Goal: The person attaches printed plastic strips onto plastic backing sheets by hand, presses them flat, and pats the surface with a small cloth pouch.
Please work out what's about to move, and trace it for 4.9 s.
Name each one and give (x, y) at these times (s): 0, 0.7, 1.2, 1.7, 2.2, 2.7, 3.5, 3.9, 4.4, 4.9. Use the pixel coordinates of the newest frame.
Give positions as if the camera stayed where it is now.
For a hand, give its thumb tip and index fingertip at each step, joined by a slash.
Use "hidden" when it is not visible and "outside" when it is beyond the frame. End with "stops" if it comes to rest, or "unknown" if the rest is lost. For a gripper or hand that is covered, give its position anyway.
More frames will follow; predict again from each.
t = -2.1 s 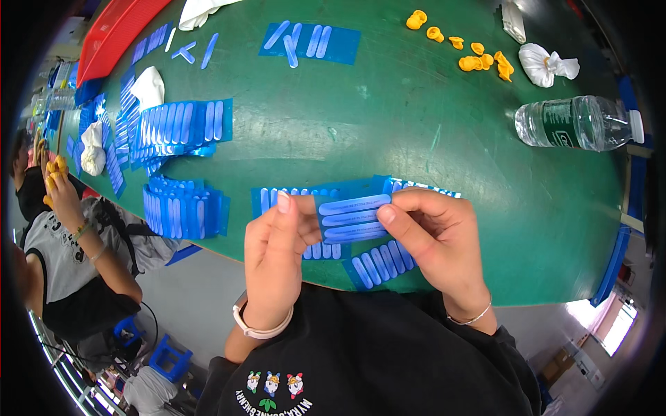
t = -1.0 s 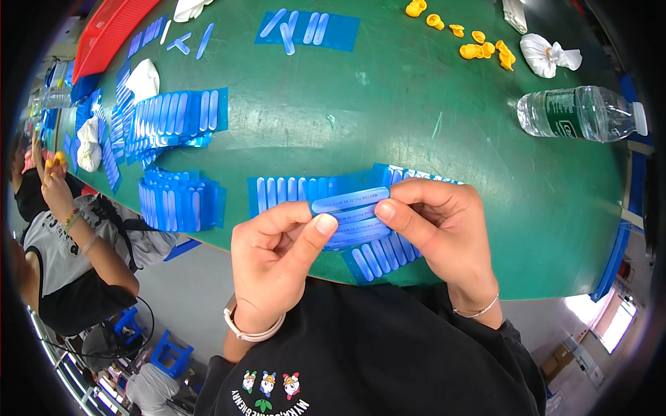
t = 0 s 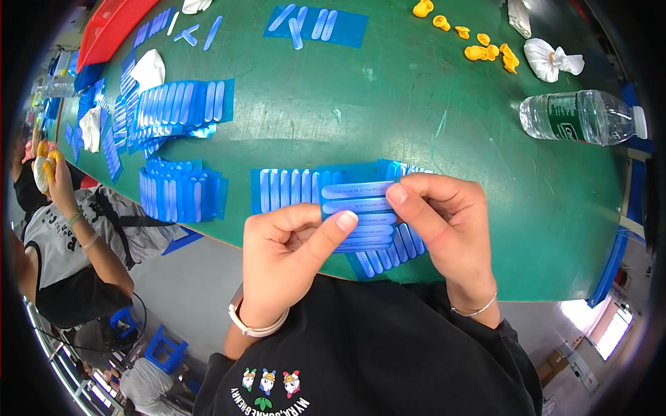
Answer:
blue backing sheet with printed strips: (358, 213) (378, 201) (385, 201) (386, 199) (385, 198) (358, 207) (375, 216) (369, 201) (369, 194) (388, 193)
left hand: (346, 225)/(349, 216) (360, 208)/(359, 219) (368, 210)/(364, 217) (369, 205)/(365, 214) (368, 203)/(365, 211) (331, 203)/(342, 209) (355, 213)/(355, 215) (345, 204)/(346, 202) (354, 217)/(351, 219) (368, 209)/(362, 220)
right hand: (389, 193)/(380, 197) (407, 198)/(408, 209) (409, 198)/(414, 211) (409, 197)/(413, 210) (404, 196)/(398, 197) (386, 211)/(389, 221) (397, 206)/(399, 217) (401, 212)/(395, 215) (404, 205)/(400, 208) (412, 197)/(414, 207)

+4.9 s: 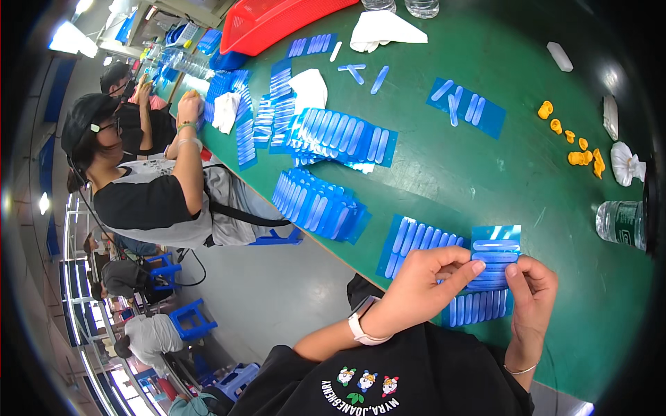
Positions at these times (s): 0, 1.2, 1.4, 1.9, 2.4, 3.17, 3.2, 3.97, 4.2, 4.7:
blue backing sheet with printed strips: (494, 258) (490, 261) (490, 261) (490, 262) (481, 259) (482, 261) (483, 261) (479, 252) stops
left hand: (480, 266)/(471, 273) (480, 271)/(472, 273) (478, 271)/(476, 268) (483, 272)/(476, 275) (469, 262)/(463, 276) (469, 264)/(462, 274) (467, 262)/(461, 271) (465, 261)/(464, 262) (463, 260)/(463, 262) (462, 254)/(463, 255)
right hand: (508, 266)/(507, 273) (501, 270)/(502, 273) (502, 270)/(503, 274) (503, 271)/(505, 276) (494, 269)/(492, 272) (500, 262)/(494, 268) (501, 262)/(494, 267) (499, 265)/(495, 266) stops

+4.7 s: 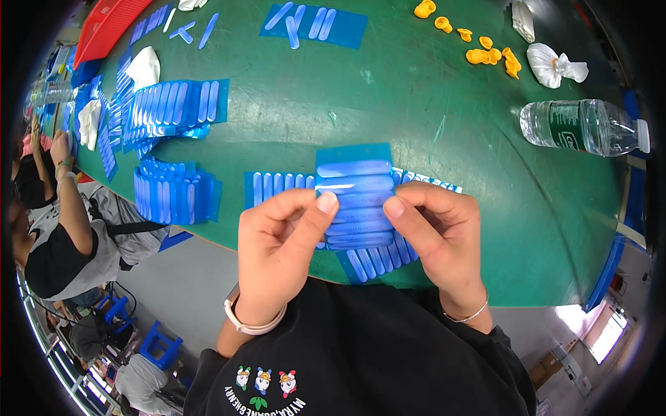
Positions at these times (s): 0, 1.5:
left hand: (329, 202)/(334, 201) (342, 212)/(334, 197)
right hand: (387, 208)/(384, 209) (376, 215)/(374, 220)

